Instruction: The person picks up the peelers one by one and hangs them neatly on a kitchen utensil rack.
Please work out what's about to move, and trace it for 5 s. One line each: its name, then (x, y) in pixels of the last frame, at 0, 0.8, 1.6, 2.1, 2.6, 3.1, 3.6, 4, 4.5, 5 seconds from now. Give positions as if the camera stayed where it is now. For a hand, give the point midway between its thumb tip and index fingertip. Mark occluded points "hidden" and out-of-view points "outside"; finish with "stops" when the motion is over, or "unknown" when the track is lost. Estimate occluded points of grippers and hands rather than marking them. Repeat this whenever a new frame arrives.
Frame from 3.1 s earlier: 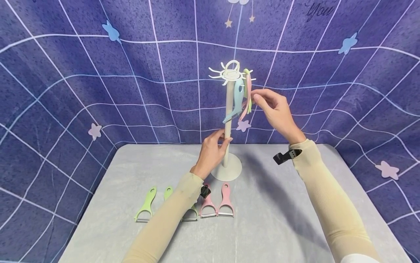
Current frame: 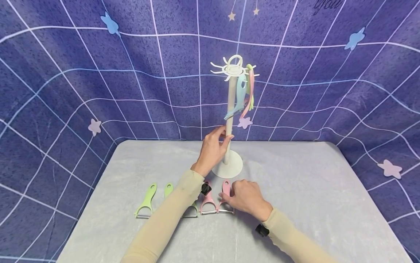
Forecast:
pink peeler: (226, 197) (225, 197) (227, 196) (231, 194) (235, 192) (243, 188) (254, 176) (263, 163) (268, 142) (270, 119)
right hand: (223, 198) (222, 200) (225, 201) (228, 199) (232, 196) (238, 192) (249, 180) (255, 167) (261, 146) (261, 121)

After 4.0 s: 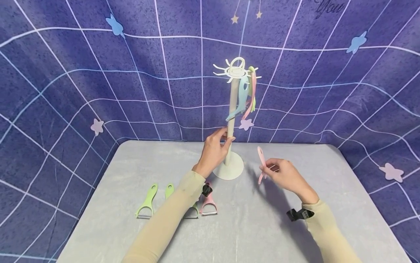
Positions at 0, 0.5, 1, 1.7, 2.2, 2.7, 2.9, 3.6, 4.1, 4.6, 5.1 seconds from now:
pink peeler: (264, 164) (269, 144) (272, 121) (268, 95) (262, 84) (255, 77) (253, 76) (248, 77) (247, 77) (237, 81) (237, 81)
right hand: (256, 168) (262, 147) (263, 123) (260, 96) (253, 86) (248, 80) (246, 79) (243, 81) (244, 85) (246, 84) (252, 94)

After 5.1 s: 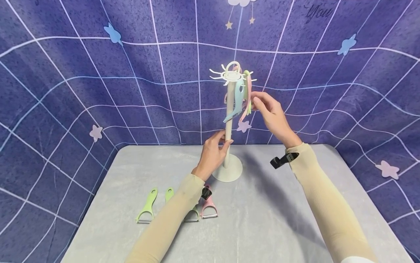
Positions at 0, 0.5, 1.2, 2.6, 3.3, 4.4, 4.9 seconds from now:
left hand: (227, 137) (227, 137) (227, 136) (225, 139) (213, 159) (204, 194) (205, 200)
right hand: (248, 97) (253, 113) (253, 130) (231, 137) (225, 138) stops

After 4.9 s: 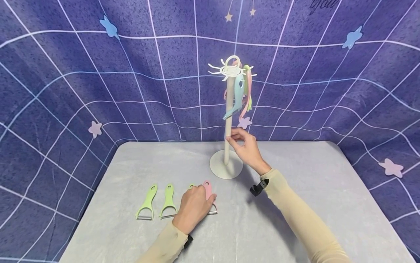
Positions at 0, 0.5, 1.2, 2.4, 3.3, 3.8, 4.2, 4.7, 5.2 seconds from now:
pink peeler: (209, 197) (211, 197) (215, 199) (199, 160) (203, 108) (208, 89) (212, 80) (218, 78) (218, 82)
left hand: (204, 197) (206, 198) (208, 199) (195, 157) (201, 106) (206, 87) (209, 78) (214, 76) (214, 78)

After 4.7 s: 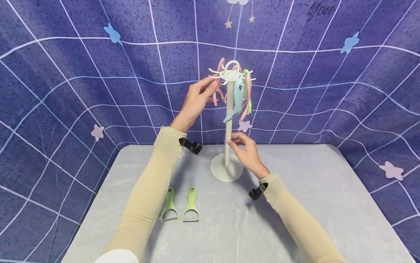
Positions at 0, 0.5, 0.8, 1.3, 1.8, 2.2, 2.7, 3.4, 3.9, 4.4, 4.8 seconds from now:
left hand: (214, 80) (214, 82) (214, 83) (212, 89) (204, 114) (203, 136) (203, 164) (191, 189) (186, 199) stops

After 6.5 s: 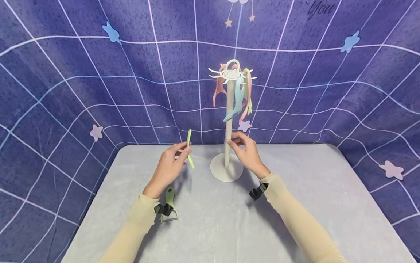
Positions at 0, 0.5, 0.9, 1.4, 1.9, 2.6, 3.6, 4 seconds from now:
green peeler: (188, 148) (193, 128) (197, 112) (199, 97) (203, 89) (207, 89) (210, 92) (210, 92)
left hand: (186, 146) (191, 124) (194, 108) (196, 92) (200, 84) (205, 84) (206, 89) (205, 92)

